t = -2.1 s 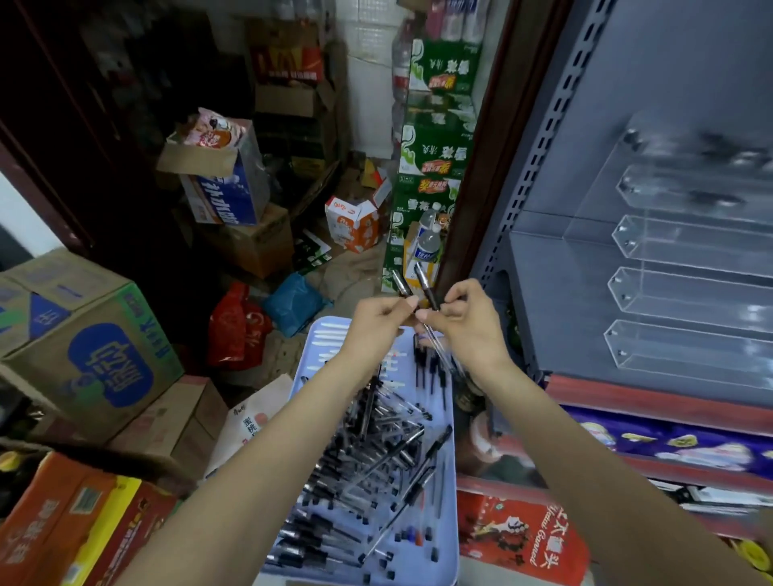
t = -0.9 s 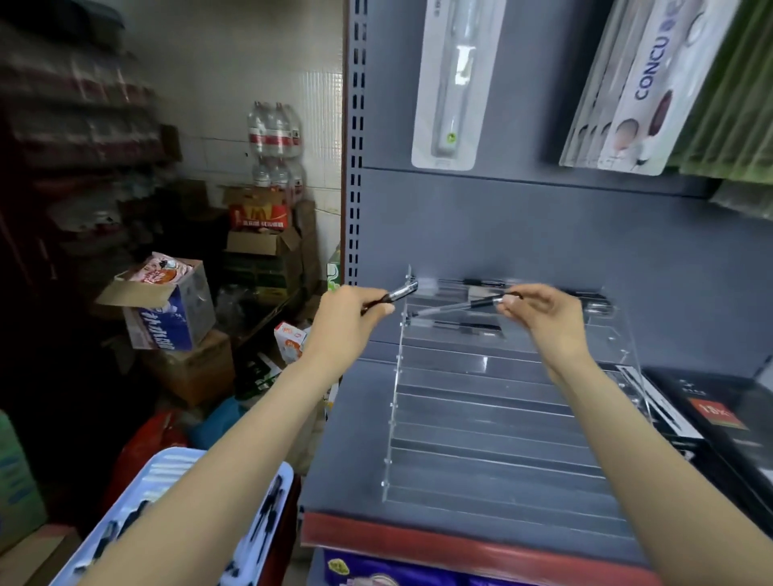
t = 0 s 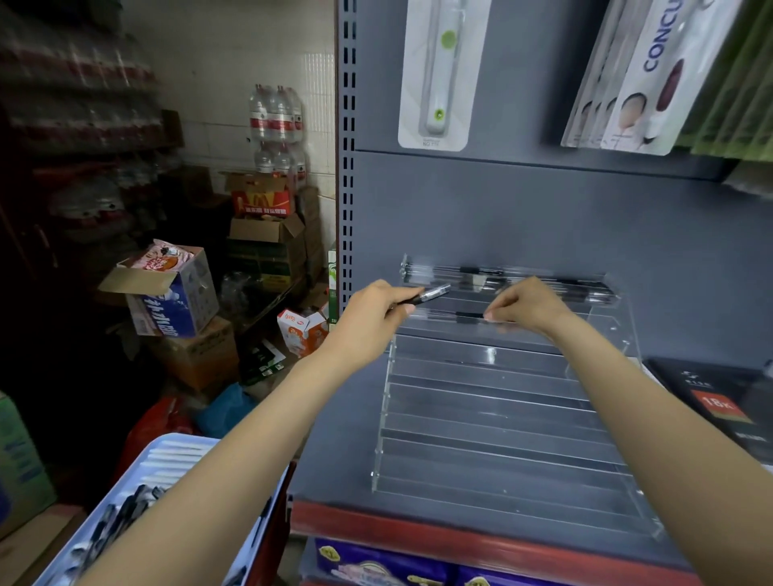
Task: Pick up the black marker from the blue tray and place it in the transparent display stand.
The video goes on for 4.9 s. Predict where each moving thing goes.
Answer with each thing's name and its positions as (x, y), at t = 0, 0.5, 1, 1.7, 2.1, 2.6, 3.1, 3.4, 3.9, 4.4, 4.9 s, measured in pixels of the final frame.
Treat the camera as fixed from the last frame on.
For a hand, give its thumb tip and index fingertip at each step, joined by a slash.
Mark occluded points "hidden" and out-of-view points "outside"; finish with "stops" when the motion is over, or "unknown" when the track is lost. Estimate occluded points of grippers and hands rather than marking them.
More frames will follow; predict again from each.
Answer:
black capped pen with clear barrel: (411, 301) (451, 306) (468, 305) (450, 314) (443, 315) hidden hidden hidden hidden hidden hidden
black capped pen with clear barrel: hidden hidden hidden hidden hidden hidden (158, 516) (162, 516) (171, 490) (205, 384) (438, 301)
black capped pen with clear barrel: hidden hidden hidden hidden hidden hidden (149, 505) (157, 505) (172, 484) (198, 394) (361, 311)
left hand: (410, 301)/(426, 279) (456, 306)/(454, 302) (399, 320)/(391, 303) (398, 318)/(392, 304) (397, 317)/(394, 302) (298, 324)/(307, 318) (142, 490)/(159, 483) (147, 512)/(160, 502) (163, 501)/(166, 509) (190, 400)/(208, 390) (351, 319)/(360, 322)
right hand: (483, 320)/(484, 321) (492, 293)/(481, 288) (511, 302)/(504, 297) (484, 306)/(475, 308) (467, 305)/(474, 323) (340, 324)/(327, 322) (177, 505)/(197, 478) (168, 511)/(191, 488) (166, 504)/(180, 494) (224, 378)/(233, 366) (484, 286)/(488, 289)

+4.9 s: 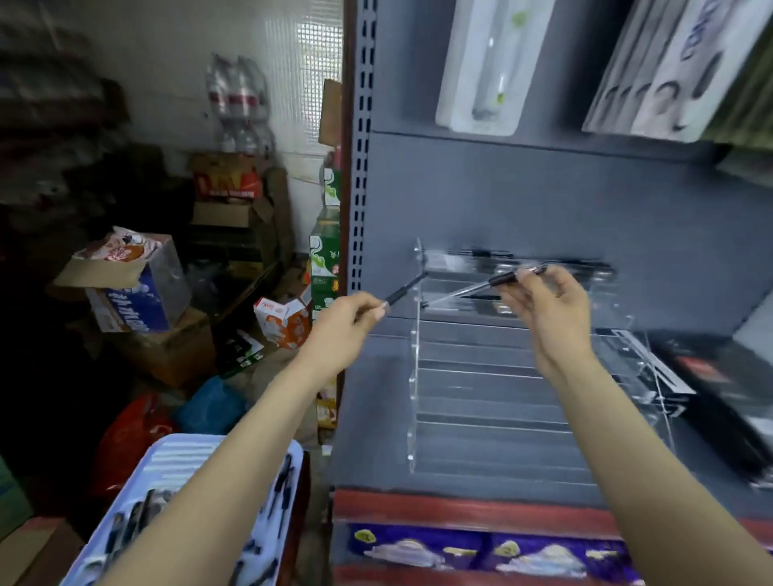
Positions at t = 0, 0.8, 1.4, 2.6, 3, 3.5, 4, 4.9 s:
black capped pen with clear barrel: (391, 298) (427, 274) (480, 270) (468, 293) hidden hidden hidden hidden
black capped pen with clear barrel: hidden hidden hidden hidden hidden (266, 473) (266, 473) (236, 421)
black capped pen with clear barrel: hidden hidden hidden hidden hidden (258, 478) (259, 475) (219, 438)
left hand: (382, 307)/(388, 309) (418, 280)/(419, 284) (451, 277)/(442, 248) (425, 296)/(416, 279) (283, 356)/(294, 351) (178, 490)/(190, 478) (208, 505)/(216, 478) (229, 417)/(198, 439)
right hand: (518, 269)/(527, 273) (498, 296)/(503, 297) (512, 268)/(509, 261) (489, 285)/(486, 280) (316, 356)/(303, 352) (237, 507)/(256, 475) (251, 495)/(255, 502) (231, 424)/(247, 415)

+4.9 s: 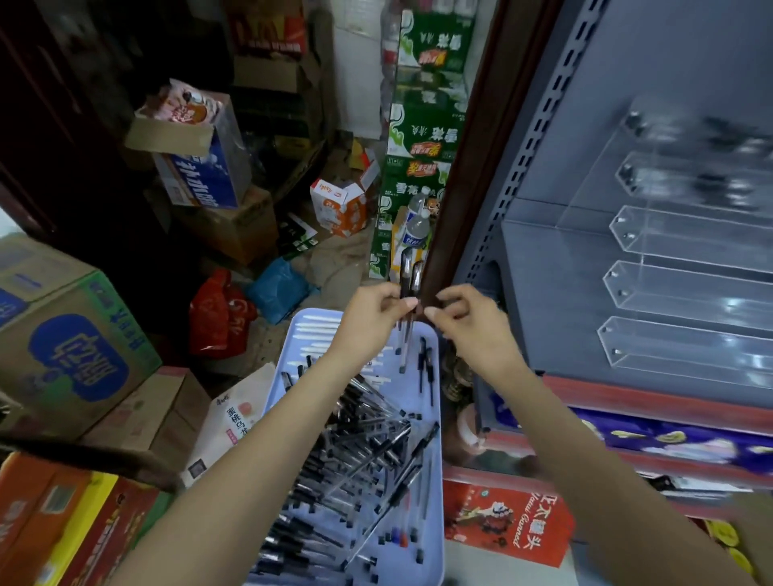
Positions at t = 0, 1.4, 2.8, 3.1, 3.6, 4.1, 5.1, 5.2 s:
black capped pen with clear barrel: (405, 302) (677, 175) hidden hidden hidden hidden hidden hidden
black capped pen with clear barrel: (409, 317) (662, 163) (750, 170) (722, 170) (698, 181) (702, 177) hidden hidden
left hand: (417, 298)/(393, 316) (677, 159)/(659, 161) (666, 191)/(656, 165) (664, 189)/(655, 164) (665, 192)/(654, 165) (661, 191)/(653, 167) (368, 348)/(374, 341) (364, 368)/(367, 356)
right hand: (425, 305)/(433, 296) outside outside outside (763, 181)/(748, 175) (735, 173)/(716, 193) (402, 361)/(393, 359) (408, 372)/(408, 358)

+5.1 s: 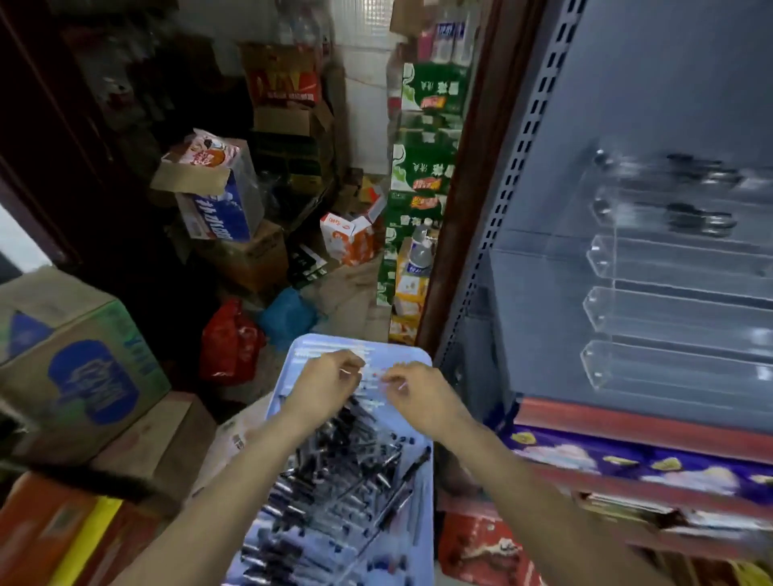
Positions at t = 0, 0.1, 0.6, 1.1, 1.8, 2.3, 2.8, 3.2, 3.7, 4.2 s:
black capped pen with clear barrel: hidden (415, 384) (412, 386) (407, 388) (423, 306) (755, 230) outside outside outside outside
black capped pen with clear barrel: hidden hidden hidden (340, 397) (427, 275) (709, 226) outside outside outside outside
left hand: (357, 371)/(363, 365) (353, 391)/(358, 379) (347, 414)/(349, 385) (343, 400)/(346, 384) (420, 317)/(420, 322) (695, 228)/(687, 220) outside outside (758, 200)/outside (748, 202)/outside
right hand: (388, 383)/(381, 382) (396, 395)/(399, 382) (412, 403)/(416, 386) (411, 392)/(411, 393) (427, 286)/(428, 291) (766, 239)/outside outside outside outside outside

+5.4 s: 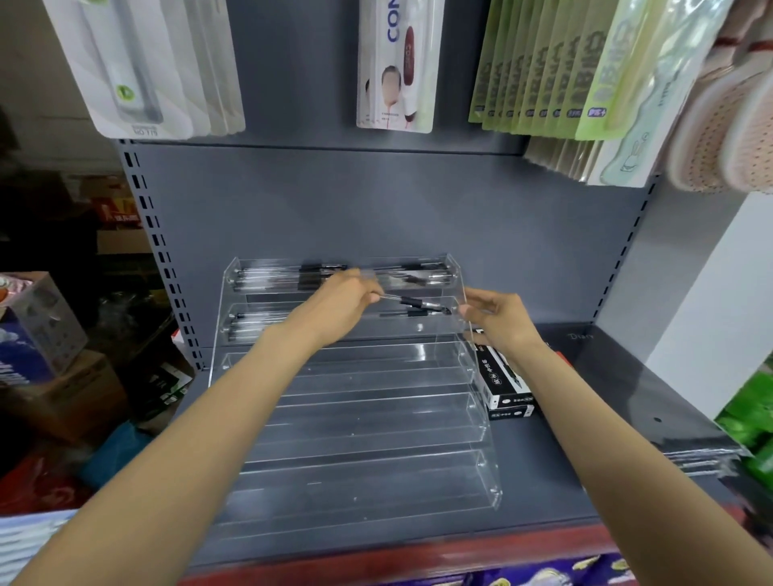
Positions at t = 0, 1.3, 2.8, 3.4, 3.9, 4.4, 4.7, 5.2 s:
black capped pen with clear barrel: hidden hidden outside outside outside (314, 355) (394, 316) (411, 315)
black capped pen with clear barrel: hidden hidden outside outside outside (282, 346) (364, 297) (394, 294)
left hand: (373, 293)/(378, 296) (401, 311)/(397, 305) outside outside outside (280, 391)/(274, 384) (352, 318)/(354, 319) (379, 310)/(374, 309)
right hand: (459, 308)/(461, 288) (460, 309)/(458, 290) outside outside outside/(4, 516) (291, 372)/(352, 303) (436, 307)/(434, 299) (462, 330)/(455, 297)

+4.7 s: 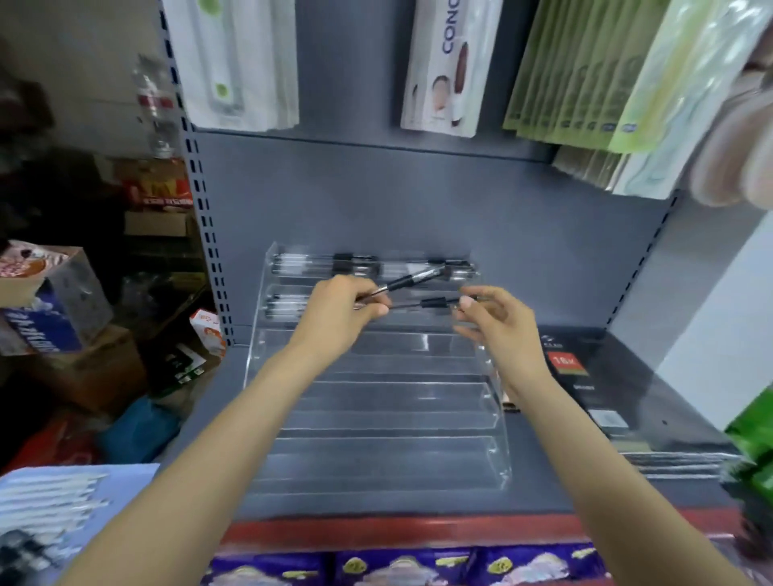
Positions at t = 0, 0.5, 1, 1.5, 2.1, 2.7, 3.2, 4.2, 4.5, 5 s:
black capped pen with clear barrel: (396, 285) (421, 286) (427, 286) (436, 301) hidden hidden hidden hidden hidden hidden
left hand: (384, 304)/(385, 305) (406, 300)/(401, 299) (425, 297)/(405, 307) (422, 293)/(431, 295) (441, 307)/(441, 309) (363, 336)/(371, 332) outside outside outside outside
right hand: (463, 299)/(461, 291) (483, 323)/(478, 293) (487, 323)/(482, 291) (487, 323)/(484, 291) (488, 322)/(483, 291) (409, 344)/(396, 328) outside outside outside outside

